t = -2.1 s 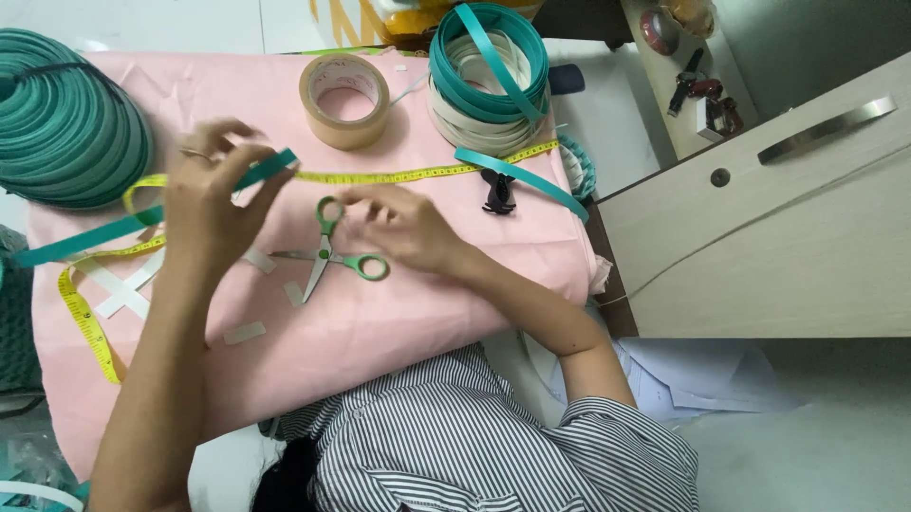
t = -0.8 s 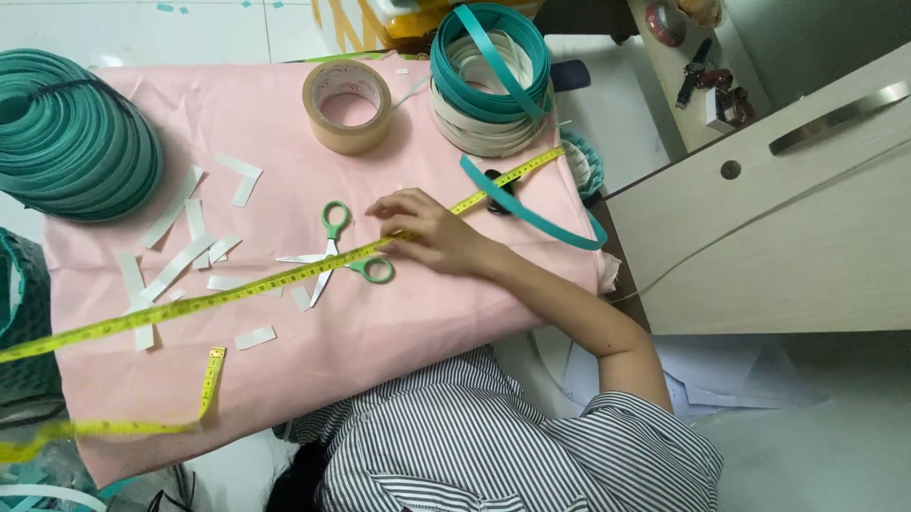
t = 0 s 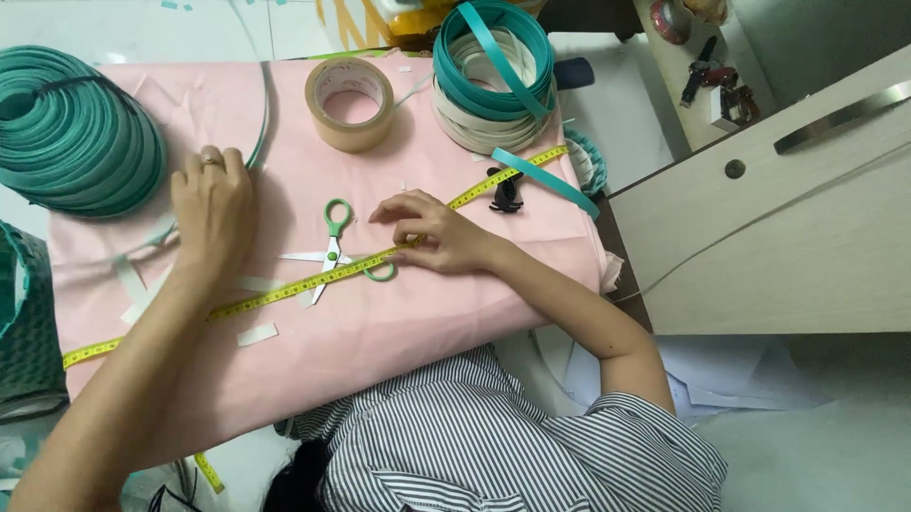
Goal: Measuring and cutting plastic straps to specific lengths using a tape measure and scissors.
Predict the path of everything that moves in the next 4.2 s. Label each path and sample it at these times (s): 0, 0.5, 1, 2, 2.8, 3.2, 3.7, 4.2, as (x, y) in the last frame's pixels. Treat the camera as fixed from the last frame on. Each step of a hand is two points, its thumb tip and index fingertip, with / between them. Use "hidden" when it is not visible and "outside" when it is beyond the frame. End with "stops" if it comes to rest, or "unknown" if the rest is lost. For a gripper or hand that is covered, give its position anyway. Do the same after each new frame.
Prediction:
yellow tape measure: (306, 284) (308, 284) (331, 259) stops
cut teal plastic strap: (235, 178) (275, 192) stops
long teal plastic strap: (548, 178) (548, 178) (533, 169) (407, 333) (510, 320) (487, 290) (477, 163) (478, 147)
small teal strap coil: (492, 57) (492, 57) (492, 57) (492, 57) (492, 57) (505, 48) (510, 46) (514, 57)
left hand: (238, 170)/(231, 168) (430, 493)/(449, 474) (417, 461)/(429, 442) (231, 463)/(227, 460) (392, 387)/(391, 366) (368, 367)/(370, 330) (423, 214)/(406, 122) (458, 165)/(468, 126)
right hand: (392, 260)/(405, 253) (393, 262)/(394, 243) (537, 164)/(550, 147) (548, 209)/(540, 193) (566, 61)/(574, 27) (501, 56)/(519, 40) (476, 164)/(489, 151) (484, 157)/(496, 127)

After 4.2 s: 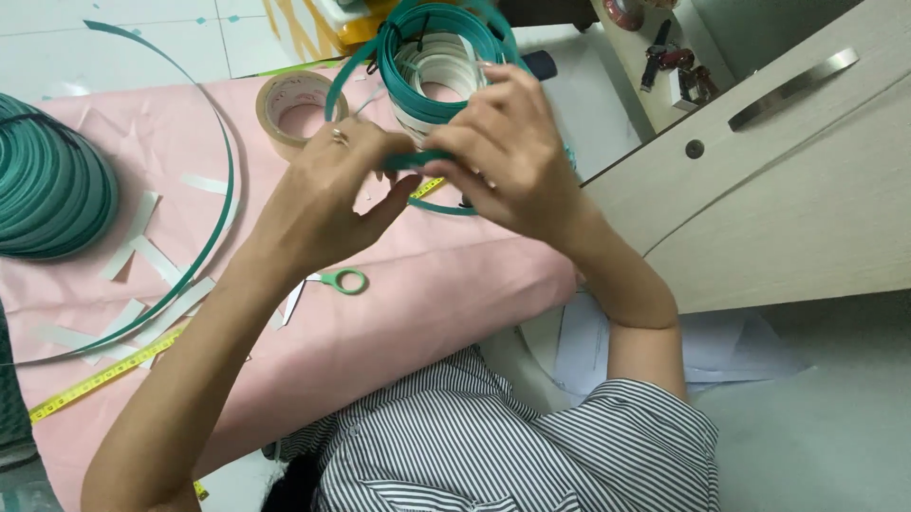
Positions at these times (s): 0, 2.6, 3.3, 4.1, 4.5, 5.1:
yellow tape measure: (157, 347) (352, 271) (332, 171) (451, 140) (399, 204) (337, 185)
long teal plastic strap: (416, 159) (404, 197) (337, 194) (389, 184) (368, 192) (289, 200)
left hand: (405, 177)/(407, 139) (172, 241)/(196, 219) (282, 221)/(292, 203) (255, 238)/(280, 207) (288, 237)/(296, 190) (226, 224)/(216, 208)
right hand: (424, 169)/(432, 138) (256, 338)/(244, 334) (354, 175)/(362, 152) (748, 4)/(788, 4) (430, 122)/(424, 86) (350, 190)/(356, 183)

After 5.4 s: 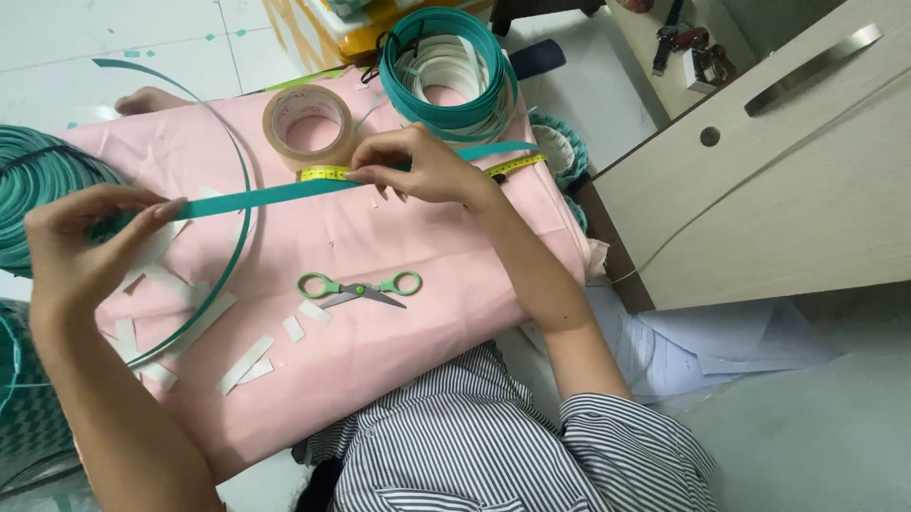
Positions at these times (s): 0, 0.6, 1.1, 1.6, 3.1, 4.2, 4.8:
yellow tape measure: (330, 174) (323, 173) (315, 175) (293, 187) (266, 159) (250, 155) (251, 159)
long teal plastic strap: (270, 195) (284, 187) (286, 185) (293, 192) (266, 155) (250, 149) (251, 156)
left hand: (177, 215)/(157, 198) (249, 193)/(235, 183) (259, 172)/(244, 168) (257, 179)/(267, 156) (153, 141)/(133, 151) (95, 138)/(77, 146) (113, 141)/(99, 150)
right hand: (356, 181)/(357, 180) (339, 177)/(354, 181) (324, 188)/(325, 180) (323, 190)/(290, 179) (341, 173)/(336, 157) (346, 164)/(335, 147) (345, 165)/(338, 157)

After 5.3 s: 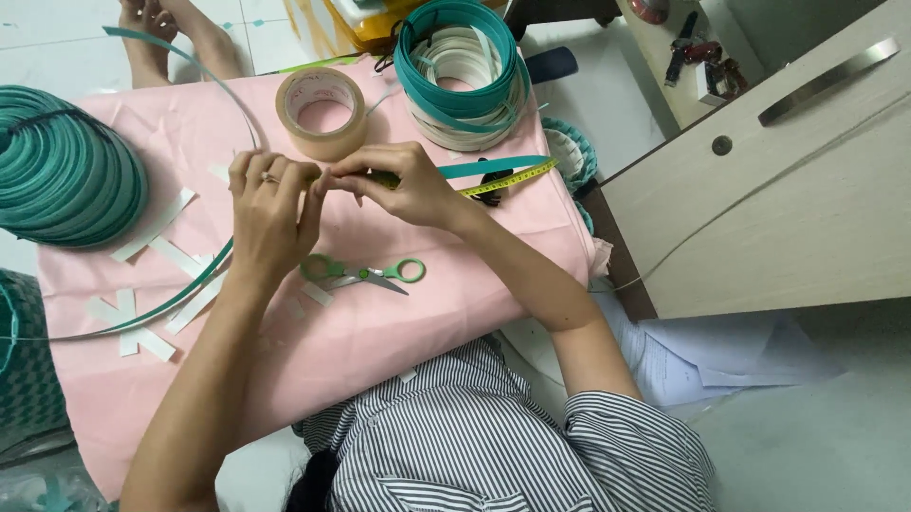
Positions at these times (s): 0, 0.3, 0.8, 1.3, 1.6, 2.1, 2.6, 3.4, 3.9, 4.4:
yellow tape measure: (373, 176) (325, 180) (291, 163) (298, 167) (335, 181) (299, 172) (297, 170) (336, 196) (302, 179) (302, 178)
long teal plastic strap: (373, 174) (325, 179) (291, 162) (298, 166) (242, 187) (299, 169) (297, 167) (333, 191) (298, 175) (298, 179)
left hand: (331, 172)/(320, 172) (299, 168)/(291, 179) (198, 142)/(195, 165) (224, 139)/(224, 111) (323, 173)/(314, 179) (230, 147)/(226, 177) (231, 146)/(227, 178) (327, 176)/(308, 189) (232, 152)/(225, 180) (240, 151)/(233, 183)
right hand: (341, 180)/(330, 177) (340, 185)/(323, 172) (363, 171)/(353, 160) (354, 168)/(349, 165) (343, 182)/(329, 184) (362, 177)/(346, 162) (361, 170)/(355, 165) (343, 191)/(328, 193) (375, 174)/(359, 165) (369, 167)/(369, 170)

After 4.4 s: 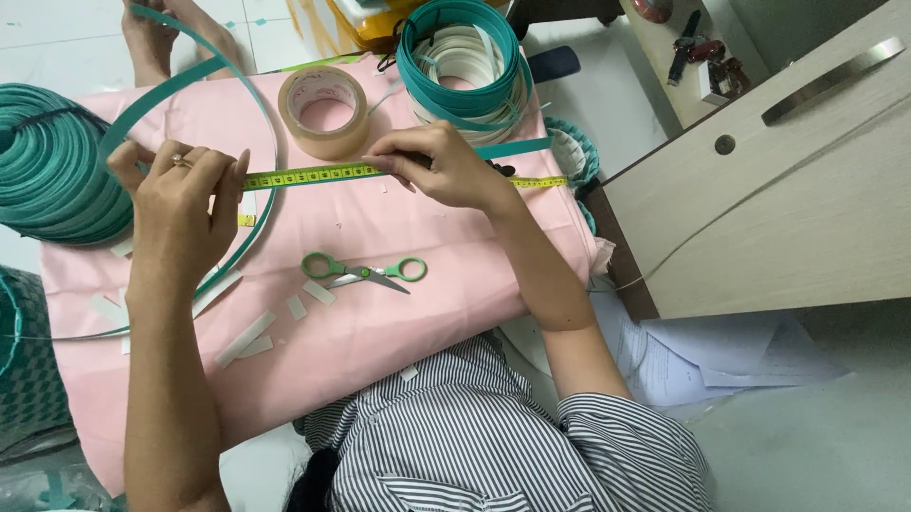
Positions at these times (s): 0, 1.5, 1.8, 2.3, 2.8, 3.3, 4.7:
yellow tape measure: (306, 176) (323, 176) (324, 176) (314, 181) (339, 202) (331, 189) (342, 192)
long teal plastic strap: (302, 178) (298, 179) (298, 179) (285, 179) (207, 196) (187, 190) (201, 190)
left hand: (244, 150)/(236, 182) (273, 167)/(271, 193) (274, 167)/(271, 194) (255, 158)/(240, 118) (338, 187)/(320, 214) (297, 173)/(291, 206) (327, 183)/(325, 191)
right hand: (373, 166)/(373, 169) (381, 171)/(375, 170) (381, 170)/(374, 169) (363, 180)/(357, 180) (349, 196)/(336, 203) (374, 181)/(363, 183) (410, 286)/(397, 271)

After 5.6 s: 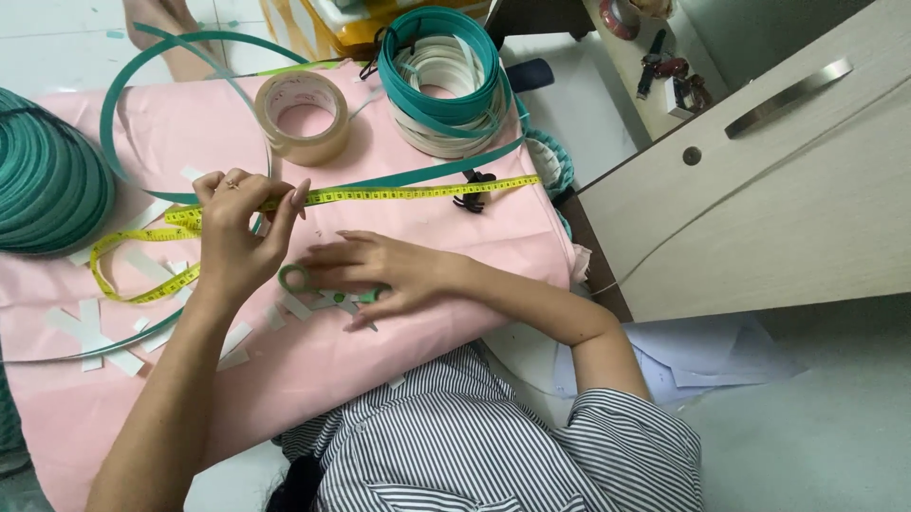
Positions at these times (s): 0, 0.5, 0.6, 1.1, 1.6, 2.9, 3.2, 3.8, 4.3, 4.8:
green-handled scissors: (339, 296) (336, 268) (337, 262) (345, 260) (326, 270) (338, 258) (340, 258) (340, 260) stops
long teal plastic strap: (171, 196) (169, 198) (161, 197) (158, 201) (164, 201) (178, 209) (179, 209) (184, 214) stops
left hand: (300, 192)/(299, 197) (298, 189)/(297, 197) (291, 189)/(294, 195) (294, 186)/(293, 196) (296, 191)/(296, 197) (310, 196)/(313, 209) (313, 199)/(316, 210) (314, 201)/(316, 210) (298, 190)/(300, 200) (298, 205)/(303, 213)
right hand: (350, 329)/(306, 284) (344, 301)/(312, 255) (350, 277)/(328, 234) (384, 283)/(363, 242) (374, 288)/(343, 240) (334, 293)/(328, 257) (336, 291)/(329, 256) (337, 292)/(326, 258) (337, 292)/(324, 265) (337, 296)/(328, 267)

